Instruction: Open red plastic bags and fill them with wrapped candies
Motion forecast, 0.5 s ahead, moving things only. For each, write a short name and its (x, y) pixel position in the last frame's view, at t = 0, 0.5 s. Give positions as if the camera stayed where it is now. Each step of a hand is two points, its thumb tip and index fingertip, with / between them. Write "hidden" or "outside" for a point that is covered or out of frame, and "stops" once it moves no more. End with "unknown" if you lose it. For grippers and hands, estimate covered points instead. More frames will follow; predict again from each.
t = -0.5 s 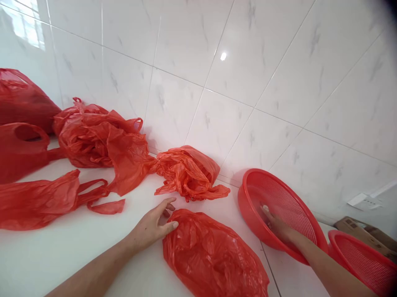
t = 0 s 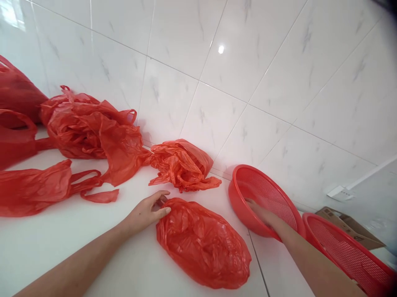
red plastic bag: (203, 243) (202, 259)
red plastic colander: (265, 204) (263, 219)
left hand: (169, 207)/(170, 195) (169, 222)/(171, 207)

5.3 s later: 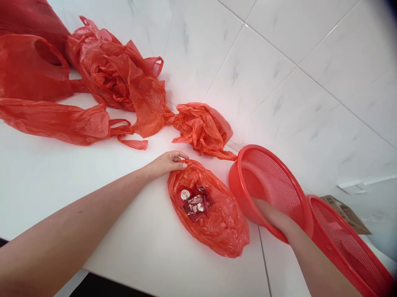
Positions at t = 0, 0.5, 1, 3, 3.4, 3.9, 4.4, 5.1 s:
red plastic bag: (208, 210) (208, 209) (220, 201) (207, 222) (201, 231) (203, 228) (204, 228) (205, 224)
handful of wrapped candies: (195, 202) (195, 202) (210, 200) hidden hidden hidden hidden hidden
left hand: (189, 166)/(188, 160) (188, 165)/(187, 158) (224, 142)/(220, 131) (210, 173)/(200, 180) (212, 194)/(211, 191) (211, 191)/(220, 189) (212, 187)/(207, 189) (206, 191)/(209, 194)

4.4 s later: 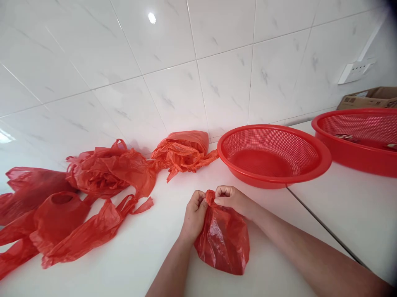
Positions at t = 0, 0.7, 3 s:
red plastic bag: (223, 237) (224, 232) outside
left hand: (208, 197)/(209, 201) (208, 203)/(211, 204) outside
right hand: (215, 201)/(218, 200) (220, 190)/(212, 192) (216, 203)/(213, 206)

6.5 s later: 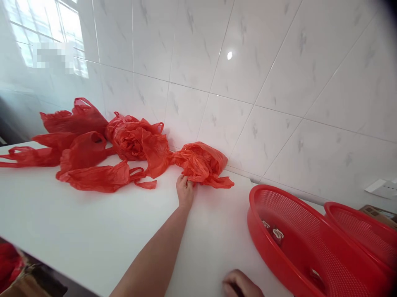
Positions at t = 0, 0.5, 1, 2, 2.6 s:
red plastic bag: (195, 167) (164, 168) (201, 189) (207, 193) (204, 199)
left hand: (189, 179)/(193, 180) (175, 176)/(179, 177) (202, 202)/(201, 206) (200, 197)/(198, 176) (186, 180)/(179, 189)

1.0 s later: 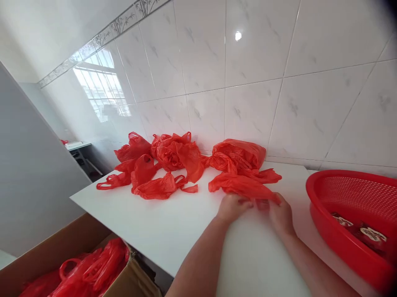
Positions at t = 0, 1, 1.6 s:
red plastic bag: (242, 186) (249, 190) (247, 197)
left hand: (246, 200)/(246, 204) (243, 195)/(234, 175) (224, 181)/(219, 190)
right hand: (265, 196)/(264, 195) (256, 224)/(253, 226) (375, 282)/(360, 295)

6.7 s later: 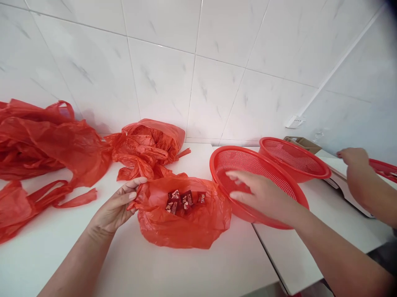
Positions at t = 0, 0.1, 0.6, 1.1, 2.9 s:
red plastic bag: (183, 214) (183, 214) (179, 215) (184, 217) (179, 205)
red plastic colander: (257, 183) (259, 185) (266, 192) (283, 201) (286, 212)
right hand: (236, 191)/(228, 174) (243, 216)/(234, 197) (264, 241)/(242, 223) (270, 225)/(254, 206) (201, 183)/(197, 174)

